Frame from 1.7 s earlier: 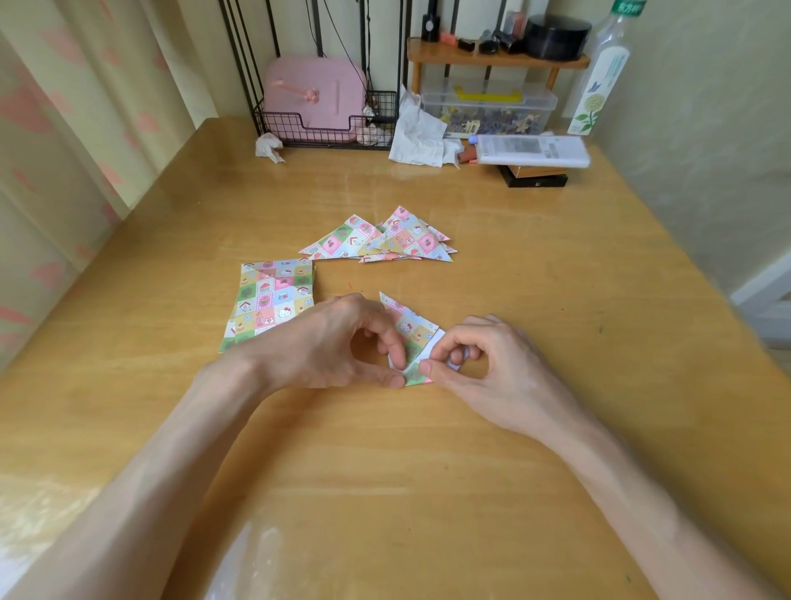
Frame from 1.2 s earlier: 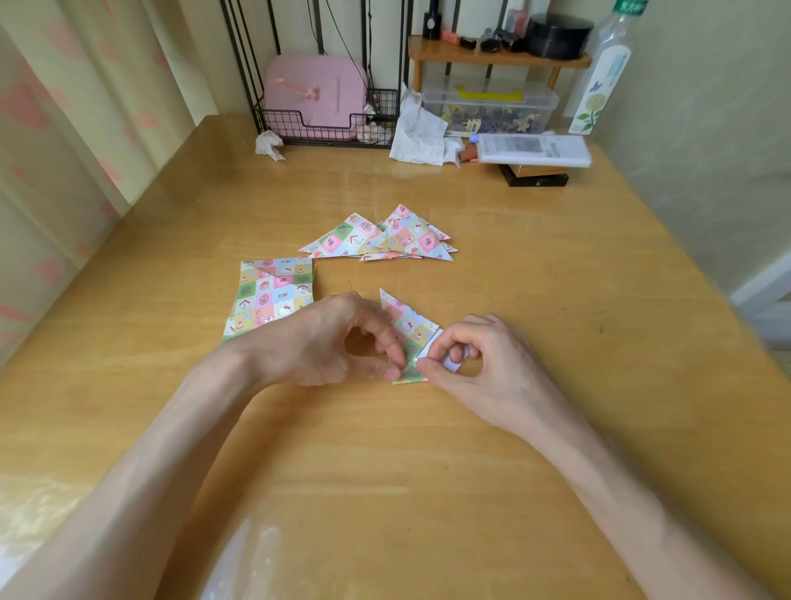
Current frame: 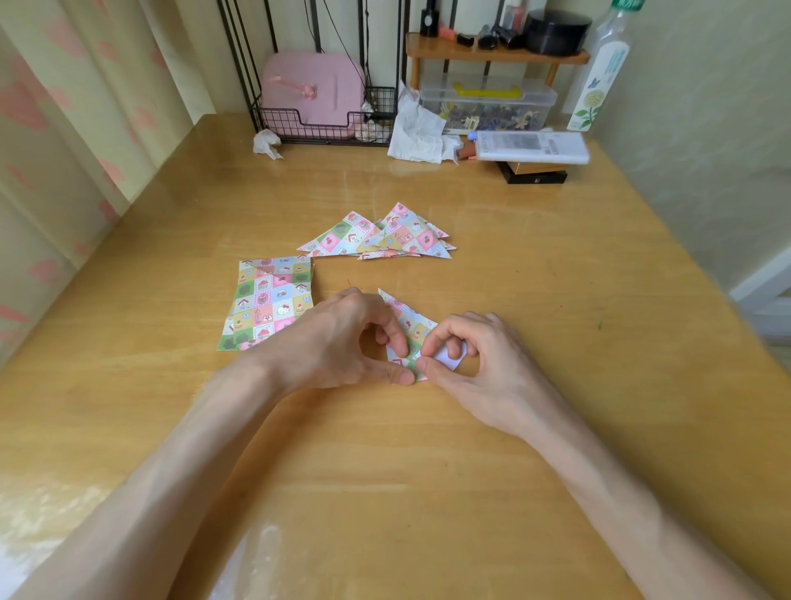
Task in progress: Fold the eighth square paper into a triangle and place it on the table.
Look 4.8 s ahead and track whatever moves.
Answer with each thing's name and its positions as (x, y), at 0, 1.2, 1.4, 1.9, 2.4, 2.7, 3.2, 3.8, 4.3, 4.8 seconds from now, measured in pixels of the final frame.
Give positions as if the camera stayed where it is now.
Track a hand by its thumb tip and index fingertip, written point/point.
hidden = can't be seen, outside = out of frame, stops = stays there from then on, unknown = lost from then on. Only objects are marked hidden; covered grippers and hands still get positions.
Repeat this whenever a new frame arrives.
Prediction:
pastel patterned origami paper: (417, 341) (414, 341) (414, 342) (415, 341) (417, 343) (419, 342) (419, 341) (420, 340) (420, 340) (413, 321)
left hand: (419, 381)/(405, 355) (371, 356)/(407, 355) (361, 342)/(407, 357) (407, 380)/(408, 358) (412, 380)/(404, 349) (413, 382)/(403, 351) (419, 377)/(402, 350) (424, 379)/(401, 346) (403, 371)/(411, 319) (394, 319)/(415, 278)
right hand: (419, 360)/(429, 359) (388, 373)/(423, 351) (381, 378)/(421, 350) (398, 367)/(423, 344) (416, 363)/(427, 337) (417, 367)/(435, 315) (427, 362)/(438, 305) (424, 366)/(435, 317) (447, 355)/(429, 316) (420, 389)/(430, 329)

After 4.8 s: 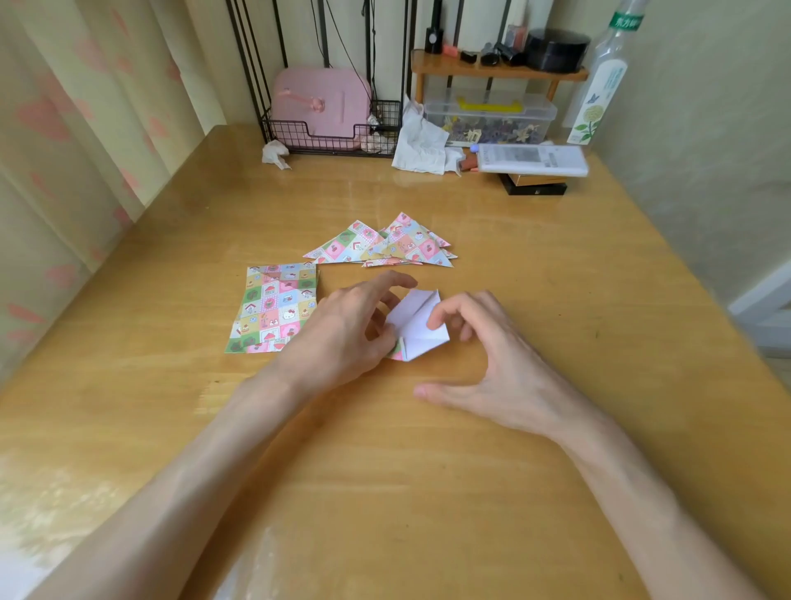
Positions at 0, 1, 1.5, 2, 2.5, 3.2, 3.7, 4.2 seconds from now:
left hand: (396, 325)/(417, 286) (385, 332)/(395, 301) (381, 341)/(401, 330) (400, 350)/(394, 348) (410, 332)/(380, 347) (419, 338)/(368, 341) (421, 339)/(370, 341) (419, 341)/(372, 335)
right hand: (421, 393)/(431, 335) (432, 363)/(428, 361) (431, 360)/(429, 358) (432, 334)/(434, 333) (434, 333)/(433, 330) (439, 335)/(425, 335) (441, 335)/(423, 334) (412, 338)/(425, 335)

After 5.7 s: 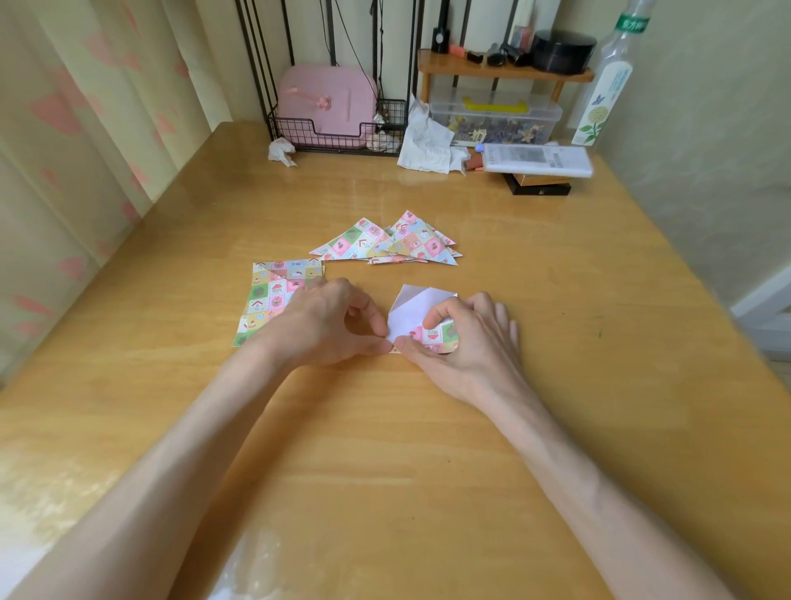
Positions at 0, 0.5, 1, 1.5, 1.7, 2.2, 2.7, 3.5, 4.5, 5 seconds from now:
left hand: (395, 346)/(381, 335) (390, 341)/(381, 328) (383, 337)/(389, 331) (398, 337)/(400, 330) (412, 341)/(401, 330) (411, 341)/(415, 328) (410, 342)/(414, 327) (410, 341)/(414, 329) (430, 345)/(413, 333) (427, 348)/(421, 331)
right hand: (398, 341)/(427, 327) (389, 345)/(430, 327) (387, 344)/(430, 327) (408, 334)/(429, 326) (411, 331)/(430, 327) (419, 332)/(454, 293) (431, 333)/(467, 287) (445, 341)/(463, 300) (437, 327)/(467, 299) (451, 307)/(461, 276)

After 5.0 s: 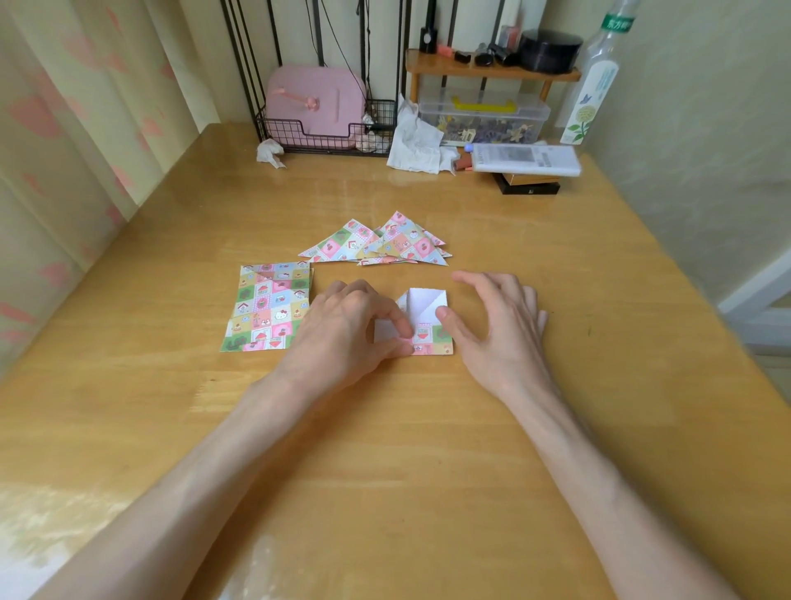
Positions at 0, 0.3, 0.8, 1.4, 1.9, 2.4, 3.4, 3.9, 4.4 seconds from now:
pastel patterned origami paper: (417, 325) (418, 330) (434, 320) (423, 329) (418, 340) (407, 336) (405, 341) stops
left hand: (417, 348)/(411, 332) (405, 351)/(425, 341) (437, 348)/(428, 319) (368, 323)/(410, 326) (387, 326)/(415, 339) (420, 341)/(365, 344) (401, 326)/(363, 335) (415, 325)/(398, 328) (419, 342)/(415, 321)
right hand: (440, 307)/(450, 276) (425, 316)/(426, 286) (464, 304)/(469, 315) (479, 313)/(474, 321) (445, 350)/(445, 344) (423, 333)/(420, 325) (418, 334)/(410, 324) stops

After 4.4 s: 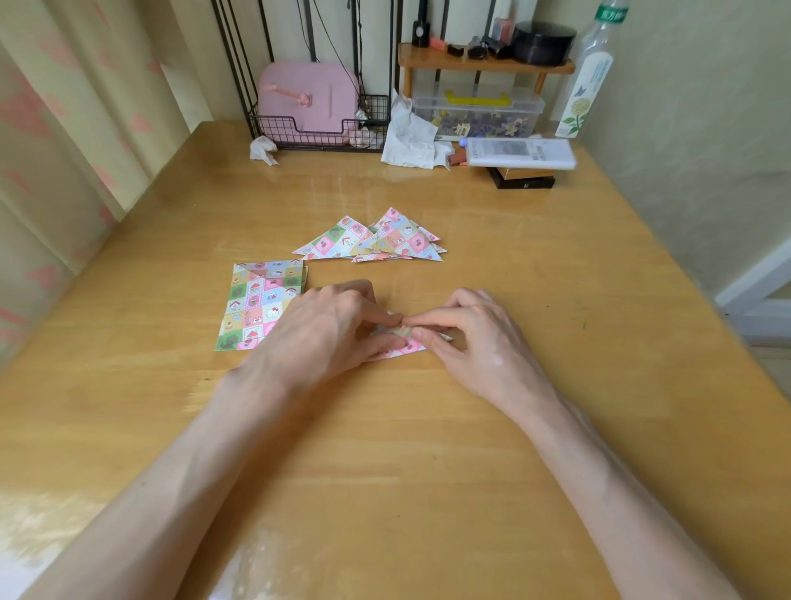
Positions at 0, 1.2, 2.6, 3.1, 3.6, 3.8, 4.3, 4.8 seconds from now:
left hand: (413, 338)/(409, 318) (437, 332)/(389, 329) (409, 343)/(394, 331) (385, 357)/(388, 332) (370, 363)/(378, 326) (369, 364)/(371, 322) (367, 367)/(368, 348) (371, 360)/(369, 346)
right hand: (414, 329)/(407, 315) (435, 323)/(442, 298) (405, 338)/(436, 293) (406, 338)/(436, 291) (407, 339)/(435, 293) (384, 336)/(412, 290) (364, 345)/(392, 345) (363, 350)/(387, 344)

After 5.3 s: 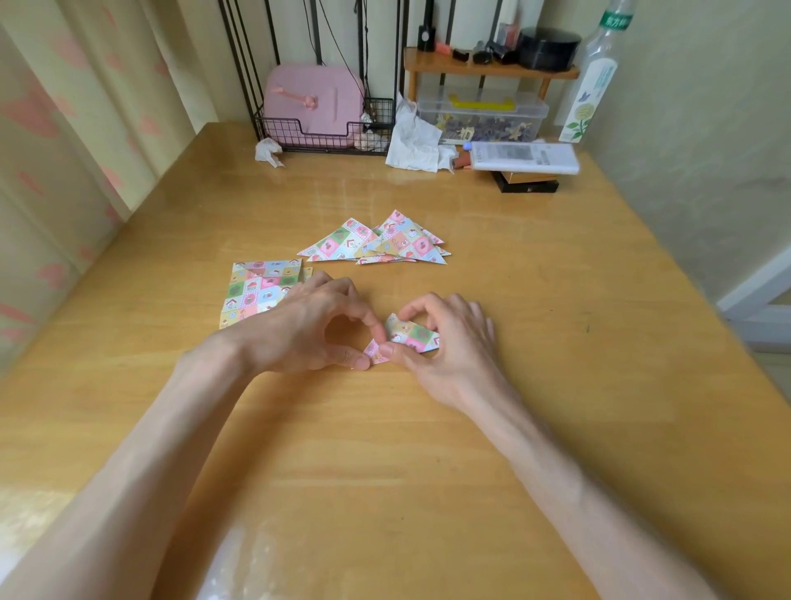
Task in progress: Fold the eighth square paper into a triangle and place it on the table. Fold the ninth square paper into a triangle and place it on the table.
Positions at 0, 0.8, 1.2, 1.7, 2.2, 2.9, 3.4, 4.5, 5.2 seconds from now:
pastel patterned origami paper: (402, 338) (404, 340) (404, 338) (419, 289) (407, 250) stops
pastel patterned origami paper: (258, 294) (258, 294) (258, 294) (258, 294) (258, 294) (252, 302) (327, 259) (420, 293) (424, 326)
left hand: (377, 367)/(391, 340) (375, 363)/(391, 338) (377, 366)/(387, 340) (392, 327)/(379, 325) (414, 356)/(394, 355) (242, 274)/(268, 288) (298, 277)/(300, 261) (370, 292)/(389, 283) (382, 329)/(399, 324)
right hand: (384, 338)/(407, 312) (431, 328)/(448, 314) (414, 340)/(419, 326) (441, 284)/(448, 284) (424, 243)/(432, 237) (269, 291)/(298, 298) (348, 268)/(358, 277) (479, 307)/(465, 304) (471, 349)/(456, 348)

